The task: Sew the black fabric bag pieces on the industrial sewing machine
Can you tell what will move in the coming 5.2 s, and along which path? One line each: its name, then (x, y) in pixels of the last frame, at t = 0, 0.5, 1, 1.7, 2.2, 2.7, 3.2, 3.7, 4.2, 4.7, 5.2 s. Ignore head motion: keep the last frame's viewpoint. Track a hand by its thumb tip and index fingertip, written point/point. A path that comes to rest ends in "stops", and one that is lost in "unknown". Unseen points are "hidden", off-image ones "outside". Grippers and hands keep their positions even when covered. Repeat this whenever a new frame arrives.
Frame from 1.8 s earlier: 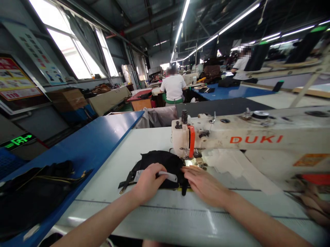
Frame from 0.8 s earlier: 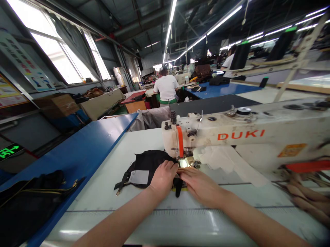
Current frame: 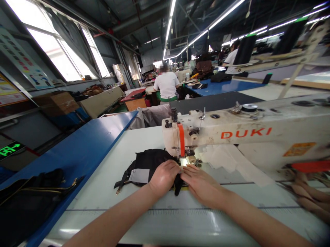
left hand: (179, 170)/(181, 173) (178, 173)/(179, 174) (177, 174)/(176, 175) (180, 174)/(182, 172) (180, 174)/(183, 171) (180, 175)/(183, 171) (176, 174)/(182, 170) (175, 174)/(181, 169) (174, 169)/(181, 167) (176, 166)/(177, 164) (175, 170)/(180, 170)
right hand: (189, 183)/(180, 182) (190, 184)/(182, 185) (191, 183)/(184, 186) (191, 183)/(184, 186) (191, 184)/(185, 186) (191, 184)/(185, 186) (187, 173)/(181, 171) (187, 173)/(182, 171) (191, 176)/(182, 175) (190, 176)/(181, 175) (190, 178)/(182, 177)

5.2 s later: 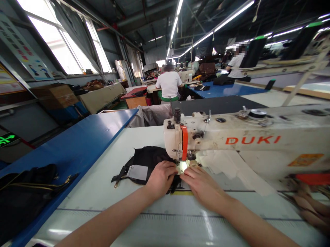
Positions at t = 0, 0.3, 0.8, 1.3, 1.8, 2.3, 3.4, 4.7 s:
black zippered fabric bag: (150, 164) (150, 163) (149, 163) (150, 160) (150, 155) (146, 161) (138, 222) outside
gray fabric label: (178, 169) (178, 169) (177, 169) (178, 166) (175, 166) (171, 165) (163, 230) hidden
gray fabric label: (138, 172) (138, 172) (138, 172) (138, 172) (138, 172) (138, 172) (128, 203) hidden
left hand: (174, 173)/(179, 173) (177, 177)/(181, 177) (174, 175)/(180, 176) (174, 173)/(179, 173) (172, 166)/(178, 166) (168, 173)/(174, 174) (109, 202)/(114, 196) outside
right hand: (189, 182)/(181, 181) (189, 182)/(180, 182) (190, 183)/(180, 182) (189, 180)/(180, 177) (189, 177)/(181, 174) (191, 177)/(182, 176) (132, 187)/(124, 176) outside

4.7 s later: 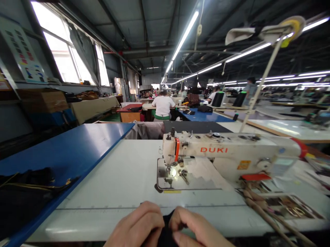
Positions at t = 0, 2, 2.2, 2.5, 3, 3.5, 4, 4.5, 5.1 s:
black zippered fabric bag: (166, 233) (161, 215) (142, 209) (112, 185) (137, 195) (141, 191) (147, 183) (150, 180) (150, 180)
gray fabric label: hidden hidden hidden (74, 173) (114, 191) (117, 186) (125, 179) (129, 173) (130, 172)
right hand: (174, 235)/(177, 239) (169, 209)/(166, 215) (152, 204)/(153, 210) (140, 175)/(144, 181) (166, 199)/(165, 198) (168, 188)/(165, 190) (171, 183)/(168, 184) stops

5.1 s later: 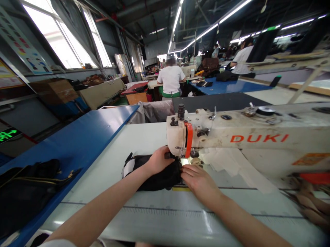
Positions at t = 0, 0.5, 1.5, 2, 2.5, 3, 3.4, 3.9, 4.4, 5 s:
gray fabric label: (129, 167) (128, 170) (128, 169) (128, 169) (128, 168) (128, 169) (128, 170) (127, 172) stops
gray fabric label: hidden (164, 159) (168, 157) (176, 165) (178, 168) stops
left hand: (172, 159)/(174, 152) (161, 164)/(162, 160) (169, 158)/(171, 159) (172, 169)/(177, 167) (174, 173)/(177, 172) (176, 172)/(173, 173) (177, 171)/(177, 170) (177, 173)/(177, 173) (181, 177)/(180, 174) (180, 177)/(182, 169)
right hand: (182, 179)/(181, 179) (186, 178)/(178, 176) (185, 180)/(176, 178) (186, 186)/(177, 184) (188, 191)/(177, 183) (187, 191)/(176, 183) (187, 191)/(176, 185) (187, 198)/(176, 192) (190, 175)/(183, 177) (186, 171)/(182, 169)

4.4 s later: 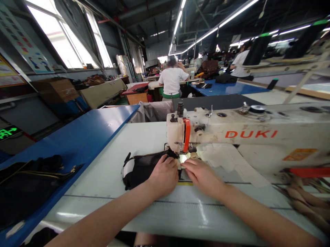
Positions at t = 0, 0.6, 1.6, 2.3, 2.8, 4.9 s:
black zippered fabric bag: (149, 170) (149, 171) (149, 169) (149, 164) (150, 163) hidden
gray fabric label: (128, 167) (128, 168) (128, 166) (130, 162) (131, 161) hidden
left hand: (180, 172)/(179, 169) (179, 172)/(181, 165) (178, 173)/(179, 168) (178, 169)/(179, 165) (178, 164)/(178, 161) outside
right hand: (188, 170)/(182, 172) (185, 166)/(181, 165) (185, 177)/(183, 180) (185, 170)/(181, 170) (187, 170)/(182, 170) unknown

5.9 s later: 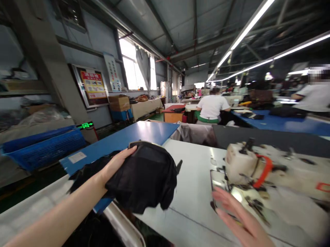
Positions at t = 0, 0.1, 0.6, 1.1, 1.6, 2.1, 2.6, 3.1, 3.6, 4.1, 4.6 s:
black zippered fabric bag: (144, 177) (160, 201) (190, 227) (192, 232) (199, 242) outside outside outside (210, 245) (184, 185) (196, 188)
left hand: (136, 148)/(142, 150) (154, 160)/(160, 163) (165, 188)/(170, 192) (161, 202)/(170, 212) (181, 213)/(184, 190) (211, 229)/(208, 212) (216, 237)/(219, 221) (220, 231)/(211, 231) (198, 214)/(207, 211) (202, 198)/(206, 195) (218, 207)/(222, 203)

